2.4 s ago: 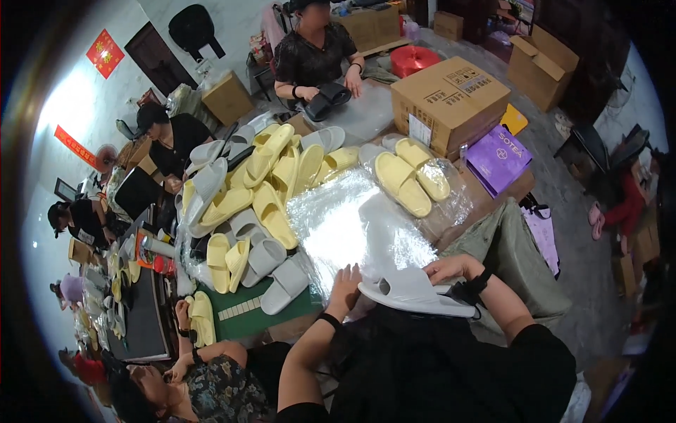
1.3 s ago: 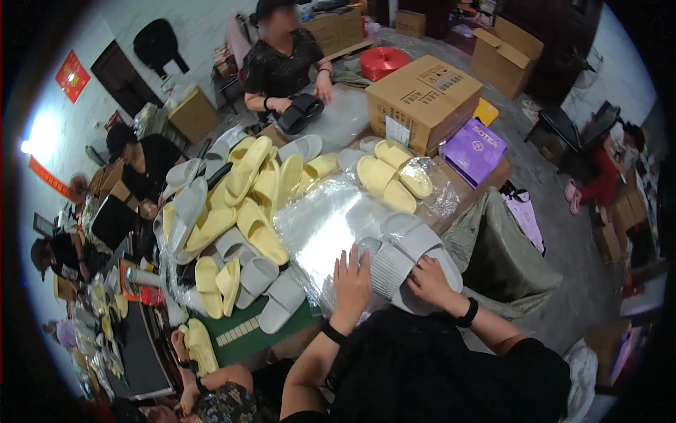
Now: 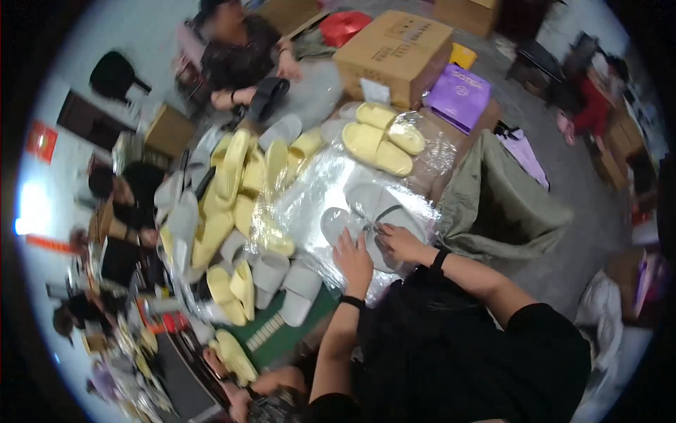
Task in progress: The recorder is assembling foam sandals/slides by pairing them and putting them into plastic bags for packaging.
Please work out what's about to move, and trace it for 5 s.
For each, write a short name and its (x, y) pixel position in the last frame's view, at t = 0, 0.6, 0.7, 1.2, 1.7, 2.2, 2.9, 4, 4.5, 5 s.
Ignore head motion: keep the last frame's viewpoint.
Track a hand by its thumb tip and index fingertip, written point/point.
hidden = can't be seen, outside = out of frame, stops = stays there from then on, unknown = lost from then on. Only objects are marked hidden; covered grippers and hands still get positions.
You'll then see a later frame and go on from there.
pair of gray foam slides: (370, 224) (368, 227) (368, 225) (370, 222) (370, 225) (369, 226) (333, 189) (451, 206) (519, 207) (498, 225)
clear plastic bag: (336, 206) (346, 216) (346, 214) (349, 213) (348, 215) (347, 212) (330, 189) (473, 201) (524, 203) (500, 218)
left hand: (362, 249)/(359, 233) (359, 257)/(356, 262) (359, 254)/(355, 258) (356, 254)/(354, 255) (360, 258)/(359, 258) (357, 253)/(358, 257) (275, 242)/(283, 249) (527, 234)/(528, 241) (471, 250)/(482, 230) (444, 265)/(439, 268)
right hand: (390, 248)/(380, 238) (388, 197)/(380, 188) (387, 195)/(378, 188) (388, 181)/(384, 177) (382, 182)/(376, 180) (385, 183)/(386, 181) (371, 125)/(374, 134) (495, 232)/(499, 203) (541, 235)/(554, 218) (507, 233)/(514, 218)

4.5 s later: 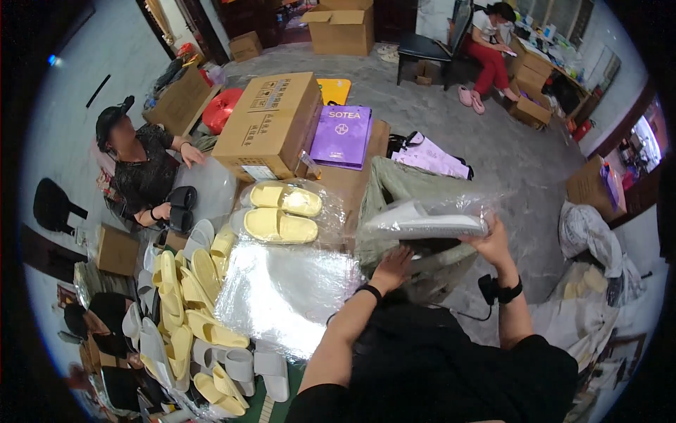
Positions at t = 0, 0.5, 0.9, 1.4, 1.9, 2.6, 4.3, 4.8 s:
pair of gray foam slides: (428, 223) (424, 241) hidden hidden hidden hidden hidden hidden
clear plastic bag: (431, 217) (423, 233) hidden hidden hidden hidden hidden hidden
bagged pairs of yellow and gray slides: (283, 213) (283, 213) (283, 213) (283, 213) (284, 214) (242, 220) hidden hidden
left hand: (409, 274)/(411, 253) (394, 296)/(391, 300) (383, 298)/(381, 302) (382, 284)/(382, 279) (373, 282)/(369, 274) (380, 289)/(377, 285) (380, 285)/(380, 281) outside
right hand: (462, 238)/(471, 214) (436, 243)/(438, 226) (318, 200)/(321, 182) (306, 203)/(308, 186) (305, 197)/(309, 198) (274, 192)/(272, 195) (381, 253)/(380, 256) (324, 292)/(316, 288)

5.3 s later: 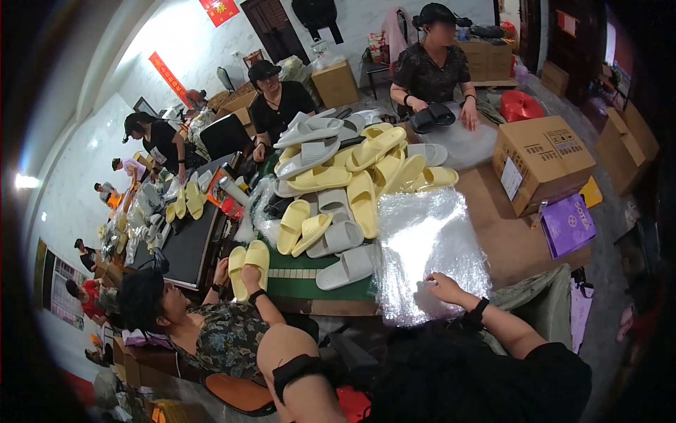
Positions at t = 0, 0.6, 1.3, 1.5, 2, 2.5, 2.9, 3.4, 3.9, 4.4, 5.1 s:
pair of yellow foam slides: (248, 269) (248, 269) (321, 219) (330, 217) (417, 242) (431, 250) (432, 249) (437, 246) (449, 281) (446, 291) (438, 297)
clear plastic bag: (431, 254) (431, 254) (431, 254) (431, 254) (431, 254) (431, 254) (431, 254) (431, 254) (431, 254) (431, 254) (427, 236)
right hand: (429, 287)/(428, 280) (424, 302)/(424, 287) (425, 305)/(425, 290) (423, 308)/(422, 287) (418, 306)/(416, 289) (435, 289)/(435, 291) (419, 267)/(421, 257) (438, 252)/(439, 240) (453, 279)/(452, 272) (449, 289)/(448, 282) (440, 297)/(438, 295)

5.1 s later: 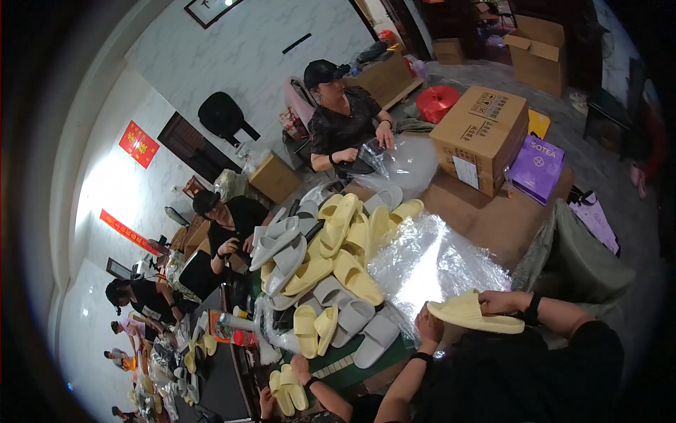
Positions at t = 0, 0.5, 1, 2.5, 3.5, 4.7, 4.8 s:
pair of yellow foam slides: (473, 313) (479, 312) (478, 312) (475, 295) (470, 302) (474, 301) (477, 300)
clear plastic bag: (433, 270) (440, 266) (440, 268) (439, 262) (443, 257) (430, 260) (436, 258)
left hand: (440, 317)/(432, 305) (442, 311)/(429, 297) (438, 315)/(437, 308) (437, 308)/(438, 300) (437, 291)/(438, 286) (444, 285)/(446, 275) (448, 283)/(451, 273)
right hand: (476, 312)/(473, 311) (482, 313)/(477, 314) (481, 313)/(477, 314) (480, 288)/(475, 286) (475, 303)/(470, 306) (487, 304)/(477, 299) (489, 302)/(479, 295)

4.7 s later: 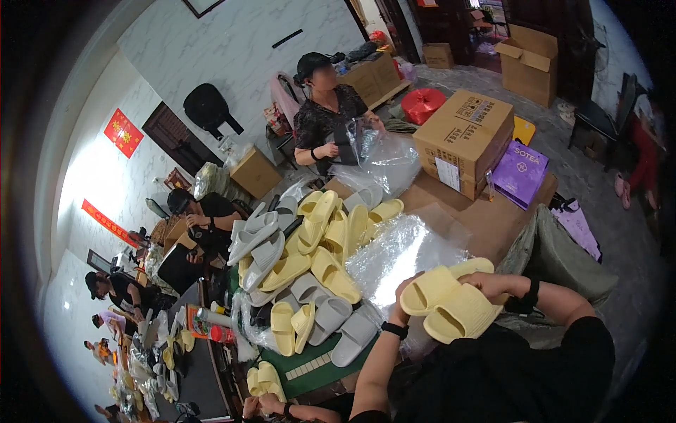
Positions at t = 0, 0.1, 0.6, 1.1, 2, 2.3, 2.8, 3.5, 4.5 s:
pair of yellow foam slides: (451, 301) (454, 301) (472, 281) (477, 273) (441, 242) (426, 274) (438, 280) (454, 273) (444, 275)
clear plastic bag: (407, 259) (412, 258) (413, 261) (414, 258) (439, 241) (424, 267) (436, 270) (452, 267) (461, 262)
left hand: (421, 285)/(422, 276) (425, 283)/(428, 273) (430, 274)/(430, 264) (438, 277)/(438, 263) (469, 298)/(477, 282) (452, 283)/(452, 276) (446, 274)/(450, 262) (438, 284)/(432, 270) (471, 265)/(478, 257)
right hand: (464, 304)/(454, 299) (467, 303)/(457, 296) (473, 285)/(466, 277) (475, 289)/(475, 282) (436, 253)/(437, 238) (431, 276)/(424, 262) (474, 267)/(474, 247) (484, 212)/(481, 230) (488, 248)/(469, 254)

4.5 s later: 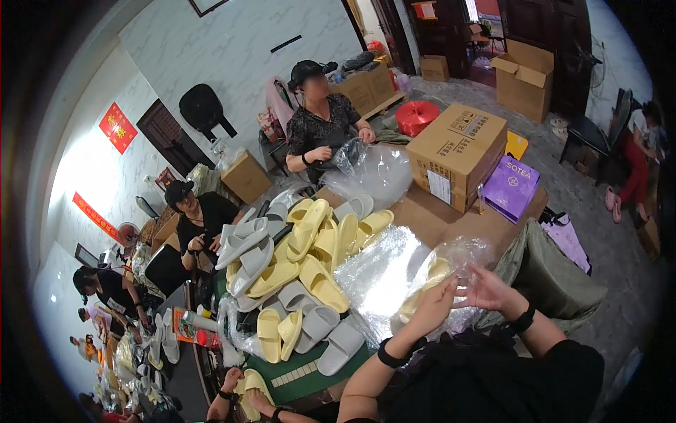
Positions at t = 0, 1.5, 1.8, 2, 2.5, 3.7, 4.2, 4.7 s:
pair of yellow foam slides: (427, 289) (440, 235) (450, 236) (452, 244) stops
clear plastic bag: (444, 276) (446, 236) (457, 238) (459, 246) (465, 246) stops
left hand: (455, 280)/(461, 271) (410, 335)/(406, 322) (408, 338)/(405, 325) (406, 339)/(403, 326) (410, 335)/(407, 322) (386, 329)/(383, 326) (382, 325)/(380, 329) (346, 320)/(317, 325)
right hand: (471, 261)/(452, 268) (465, 250)/(472, 244) (485, 243)/(483, 242) (496, 240)/(491, 238) (483, 250)/(493, 234) (439, 303)/(445, 279) (440, 309)/(438, 284) (431, 327)/(414, 318)

